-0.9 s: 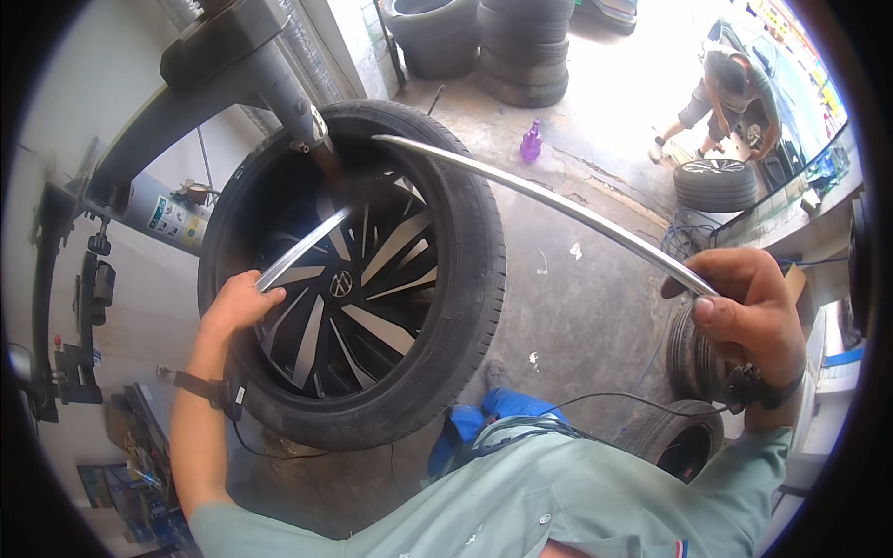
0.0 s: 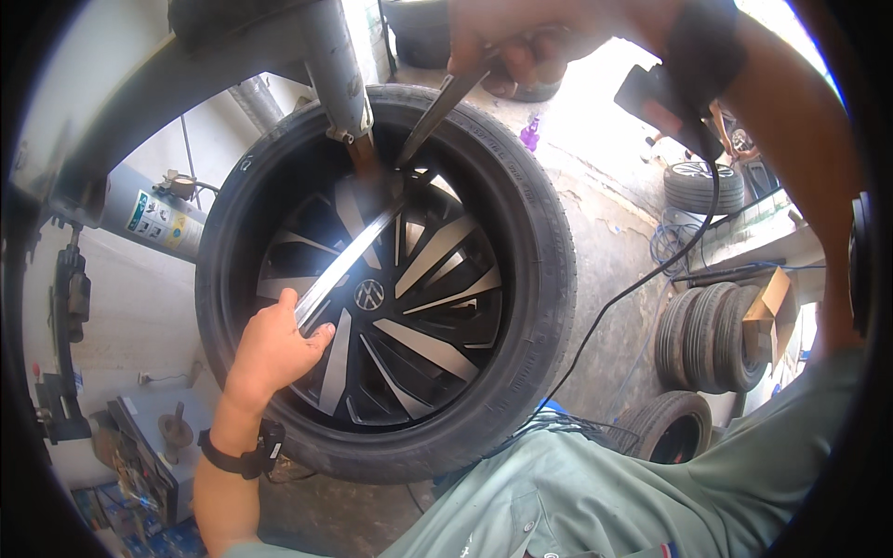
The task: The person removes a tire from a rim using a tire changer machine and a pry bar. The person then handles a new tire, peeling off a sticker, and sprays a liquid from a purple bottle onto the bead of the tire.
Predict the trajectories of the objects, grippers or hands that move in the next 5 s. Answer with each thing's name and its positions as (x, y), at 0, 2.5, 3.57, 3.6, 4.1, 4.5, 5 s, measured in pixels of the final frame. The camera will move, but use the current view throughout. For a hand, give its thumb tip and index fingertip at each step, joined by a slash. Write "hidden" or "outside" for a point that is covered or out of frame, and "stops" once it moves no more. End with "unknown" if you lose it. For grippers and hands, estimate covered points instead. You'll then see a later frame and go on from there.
flat steel pry bar: (342, 265) (363, 278) (347, 272) (352, 278) (358, 271) (360, 270) (344, 274)
long steel pry bar: (453, 91) (615, 167) (596, 434) (595, 433) (589, 397) (588, 416) (589, 428)
left hand: (327, 327)/(298, 314) (343, 339)/(308, 315) (342, 329)/(304, 304) (347, 331)/(309, 306) (328, 327)/(301, 296) (315, 327)/(300, 289) (295, 319)/(287, 277)
right hand: (483, 86)/(511, 90) (745, 211)/(717, 168) (597, 453)/(592, 450) (596, 451)/(591, 449) (589, 423)/(585, 418) (586, 427)/(590, 435) (591, 436)/(590, 440)

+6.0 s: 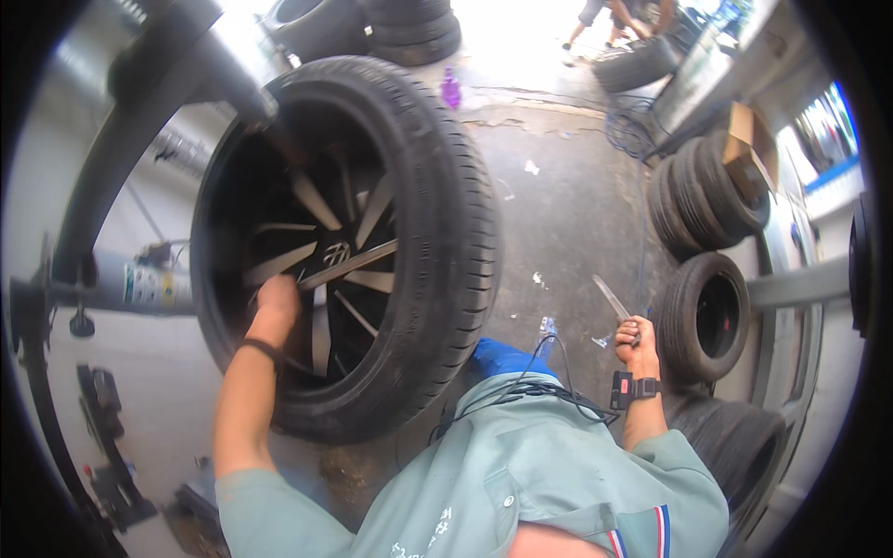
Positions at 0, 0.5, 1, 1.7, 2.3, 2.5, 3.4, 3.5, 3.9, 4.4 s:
black rubber tire: (346, 251) (346, 251) (346, 251) (346, 251) (346, 251) (346, 251) (264, 231) (262, 241) (283, 285) (260, 323)
flat steel pry bar: (335, 269) (335, 280) (304, 277) (212, 194) (124, 341) (417, 287) (568, 201) (563, 203) (499, 203) (449, 220)
long steel pry bar: (617, 307) (615, 298) (613, 291) (626, 280) (599, 143) (546, 231) (580, 201) (569, 195) (505, 200) (455, 217)
left hand: (288, 296)/(288, 294) (306, 294)/(307, 284) (285, 273)/(287, 276) (224, 221)/(230, 223) (39, 202)/(52, 240) (417, 143)/(401, 200) (177, 270)/(205, 273) (184, 304)/(205, 309) (242, 400)/(238, 405) (325, 410)/(315, 442)
right hand: (627, 314)/(632, 319) (627, 305)/(634, 308) (628, 299)/(634, 303) (635, 299)/(636, 301) (576, 259)/(551, 197) (561, 344)/(486, 247) (584, 221)/(575, 218) (580, 221)/(572, 219) (517, 215)/(506, 214) (469, 223)/(457, 228)

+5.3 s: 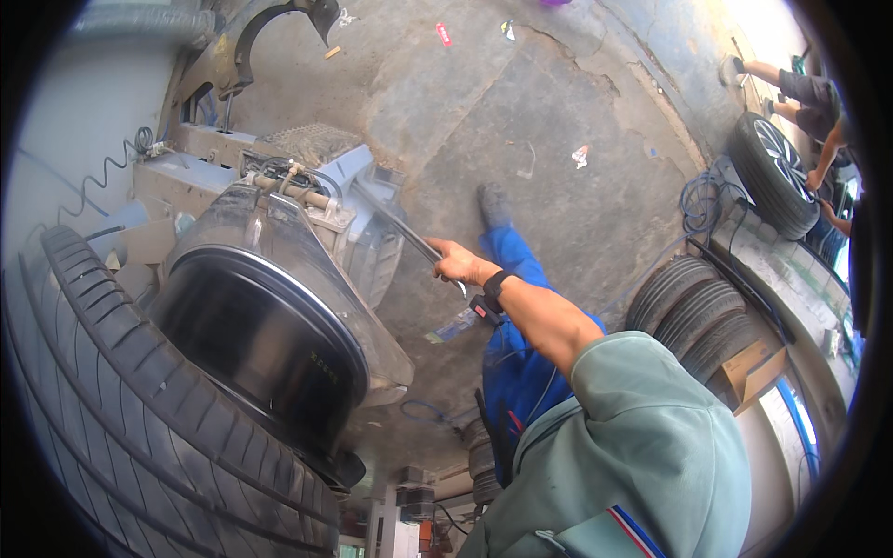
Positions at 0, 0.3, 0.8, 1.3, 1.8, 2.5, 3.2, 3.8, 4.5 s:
black rubber tire: (139, 425) (137, 427) (129, 376) (147, 349) (224, 345) (216, 323) (217, 355) (225, 430) (223, 414)
flat steel pry bar: (407, 233) (388, 208) hidden hidden hidden hidden hidden hidden hidden
long steel pry bar: (414, 234) (392, 208) hidden hidden hidden hidden hidden hidden hidden
left hand: outside/(247, 557) outside/(250, 557) (244, 543)/(228, 523) (255, 543)/(238, 516) (368, 536)/(327, 512) outside/(251, 546) outside outside outside
right hand: (433, 271)/(417, 242) (405, 239)/(396, 213) (410, 274)/(405, 269) (327, 437)/(328, 412) (371, 356)/(343, 344) (374, 331)/(352, 337) (388, 327)/(377, 329) (421, 341)/(448, 281) (432, 207)/(391, 242)

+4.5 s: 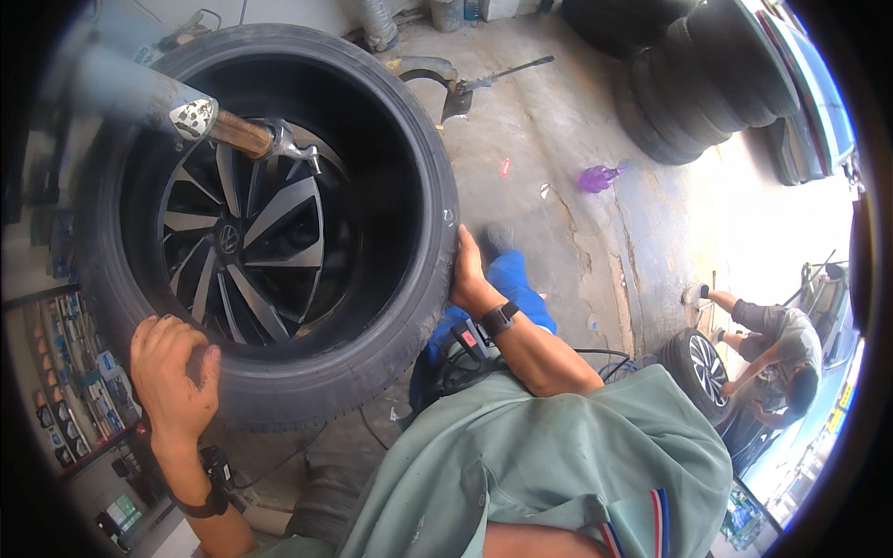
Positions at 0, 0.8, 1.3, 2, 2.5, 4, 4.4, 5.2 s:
black rubber tire: (268, 226) (276, 178) (273, 153) (269, 161) (274, 154) (275, 165) (265, 123) (288, 112)
tire changer swing arm with mounting head: (174, 109) (174, 109) (178, 120) (193, 83) outside (251, 4) (247, 3) outside
left hand: (209, 346)/(195, 342) (230, 256)/(219, 261) (228, 255)/(220, 262) (227, 259)/(218, 268) (232, 253)/(221, 263) (248, 183)/(232, 202) (250, 176)/(235, 201) (266, 160)/(248, 181)
right hand: (461, 224)/(427, 231) (455, 139)/(460, 150) (305, 172)/(313, 155) (330, 141)/(327, 132) (365, 70)/(356, 63) (411, 101)/(436, 106) (345, 91)/(352, 49) (374, 16)/(383, 10)

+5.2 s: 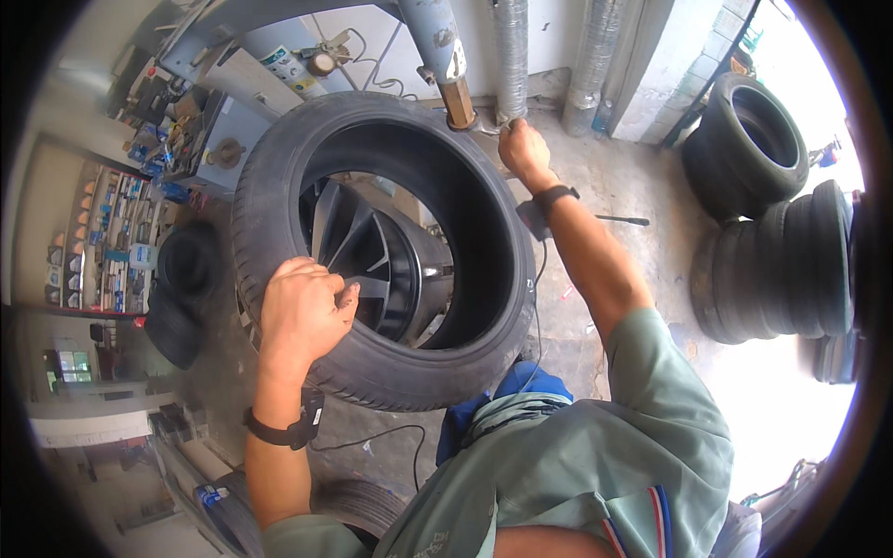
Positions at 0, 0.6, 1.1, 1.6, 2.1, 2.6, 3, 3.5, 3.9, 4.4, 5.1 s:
black rubber tire: (384, 251) (428, 273) (480, 338) (578, 430) (630, 455) (642, 445) (648, 442) (683, 428) (709, 414) (729, 400) (747, 371)
tire changer swing arm with mounting head: (444, 56) outside outside outside outside hidden hidden hidden hidden hidden hidden
left hand: (354, 288)/(335, 295) (306, 250)/(305, 229) (380, 283)/(369, 269) (535, 368)/(532, 383) (625, 451)/(616, 412) (623, 443)/(625, 411) (651, 437)/(652, 399) (651, 437)/(657, 399) (689, 422)/(695, 385) (708, 406)/(708, 375) (640, 336)/(630, 324)
right hand: (495, 139)/(506, 133) (396, 315)/(399, 321) (498, 346)/(466, 349) (592, 449)/(565, 431) (606, 468)/(608, 480) (619, 462)/(627, 479) (631, 460)/(618, 482) (657, 455)/(653, 474) (675, 441)/(678, 454) (714, 421)/(708, 439) (744, 367)/(733, 389)

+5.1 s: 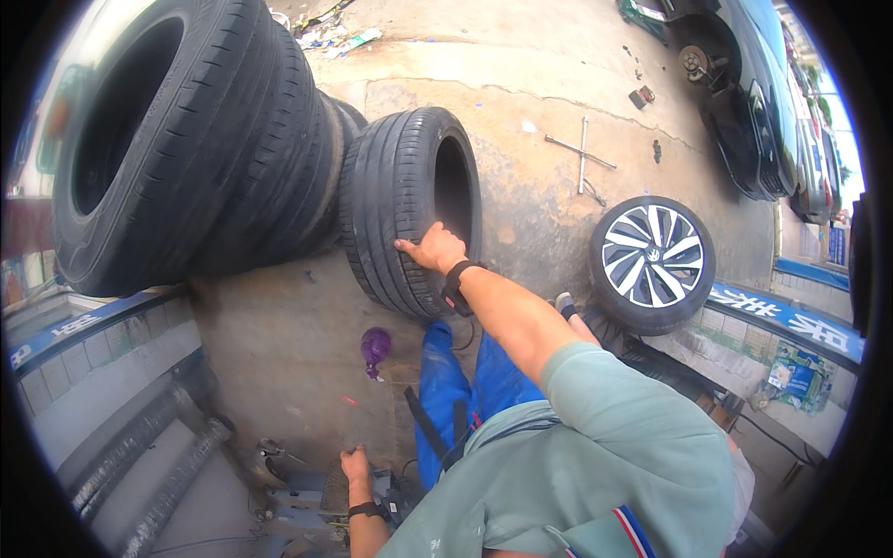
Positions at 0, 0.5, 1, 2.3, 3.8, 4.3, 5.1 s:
black rubber tire: (410, 212) (418, 215) (440, 193) (463, 243) (345, 305) (290, 323) (261, 332)
left hand: (360, 444)/(352, 445) (449, 470)/(437, 476) (438, 444)/(427, 448) (460, 288)/(490, 277) (360, 324)/(377, 327) (323, 325)/(323, 344) (238, 344)/(250, 363)
right hand: (398, 244)/(442, 232) (401, 244)/(436, 228) (457, 188)/(470, 186) (498, 210)/(428, 191) (375, 298)/(350, 252) (329, 296)/(295, 249) (266, 303)/(259, 258)

